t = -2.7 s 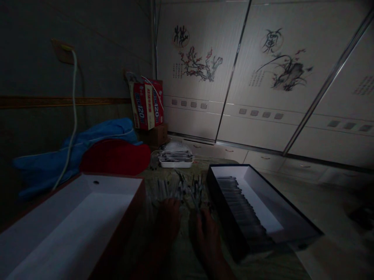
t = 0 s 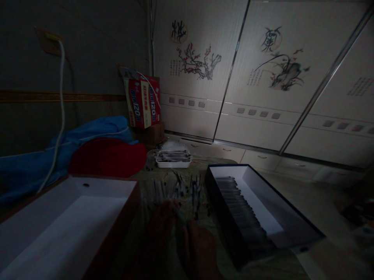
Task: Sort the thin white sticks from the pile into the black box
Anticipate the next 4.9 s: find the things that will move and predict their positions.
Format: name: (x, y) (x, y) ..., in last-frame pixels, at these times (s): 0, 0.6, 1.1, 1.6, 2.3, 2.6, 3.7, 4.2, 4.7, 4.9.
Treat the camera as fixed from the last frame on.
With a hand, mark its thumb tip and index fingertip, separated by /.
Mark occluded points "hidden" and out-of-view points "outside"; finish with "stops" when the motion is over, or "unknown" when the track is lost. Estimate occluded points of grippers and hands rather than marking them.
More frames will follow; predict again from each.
thin white stick: (179, 215) (181, 218) (248, 174) (235, 189) (232, 189) hidden hidden hidden hidden hidden
left hand: (175, 212)/(176, 206) (171, 203)/(177, 206) (164, 203)/(169, 203) (167, 204)/(170, 204) (161, 203)/(166, 202) (159, 203)/(164, 202) (156, 203)/(161, 201) (156, 202)/(161, 202) (154, 202)/(159, 200) (151, 198)/(158, 197)
right hand: (184, 230)/(183, 235) (184, 223)/(185, 241) (251, 194)/(243, 189) (244, 194)/(241, 198) (242, 190)/(238, 189) (236, 186)/(231, 182) (246, 205)/(244, 198) (274, 223)/(272, 229) (262, 219)/(261, 226) (231, 213)/(227, 217)

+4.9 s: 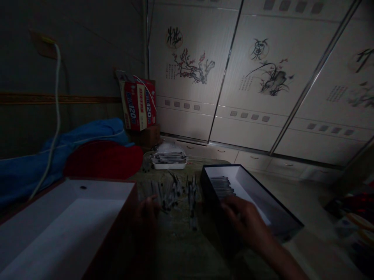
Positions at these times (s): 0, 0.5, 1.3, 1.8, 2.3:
thin stick with dark tip: hidden (161, 210) (181, 210) hidden hidden
left hand: (150, 198)/(156, 197) (142, 207)/(148, 207) (169, 216)/(171, 211) (165, 211)/(165, 211) (151, 209)/(153, 214)
right hand: (224, 208)/(220, 212) (176, 219)/(168, 215) (189, 215)/(186, 213) (193, 210)/(188, 211) unknown

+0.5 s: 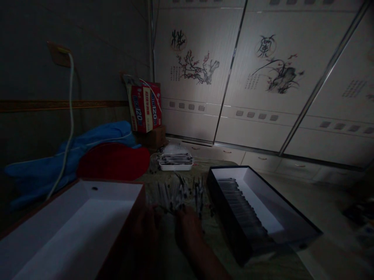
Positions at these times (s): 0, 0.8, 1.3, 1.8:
thin stick with dark tip: (168, 211) (188, 212) hidden hidden
left hand: (150, 208)/(155, 208) (177, 218)/(179, 213) (172, 212)/(173, 212) (159, 210)/(160, 215)
right hand: (184, 221)/(176, 216) (197, 217)/(194, 215) (201, 212)/(196, 213) unknown

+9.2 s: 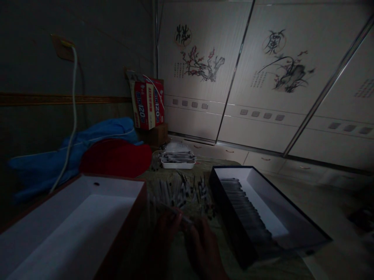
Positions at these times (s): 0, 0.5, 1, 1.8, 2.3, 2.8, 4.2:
thin white stick: (177, 214) (177, 214) (178, 215) (178, 215) (176, 215) (197, 209) (203, 209)
right hand: (194, 228)/(190, 232) (194, 228)/(190, 233) (194, 231)/(191, 232) (193, 229)/(188, 236) (193, 229)/(187, 237) (204, 223)/(202, 215) (207, 222)/(204, 215)

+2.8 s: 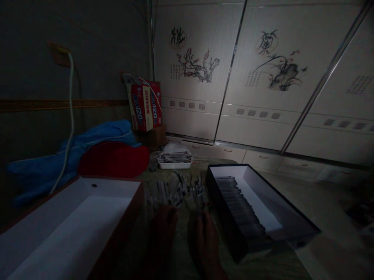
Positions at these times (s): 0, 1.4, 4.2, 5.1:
thin white stick: (192, 207) (197, 207) (236, 177) (234, 189)
left hand: (175, 212)/(177, 210) (180, 203)/(183, 201) (166, 204)/(171, 207) (168, 205)/(172, 209)
right hand: (199, 220)/(197, 213) (201, 219)/(199, 212) (239, 195)/(232, 193) (238, 196)/(238, 193)

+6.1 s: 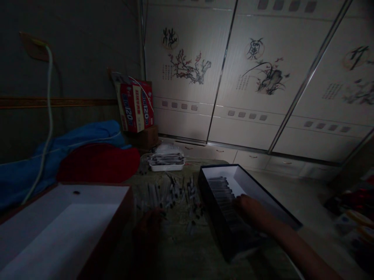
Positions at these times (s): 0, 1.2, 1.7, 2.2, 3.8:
right hand: (239, 208)/(234, 211) (177, 199)/(177, 196) (166, 205)/(166, 202) (165, 206)/(165, 207) (195, 215)/(188, 223)

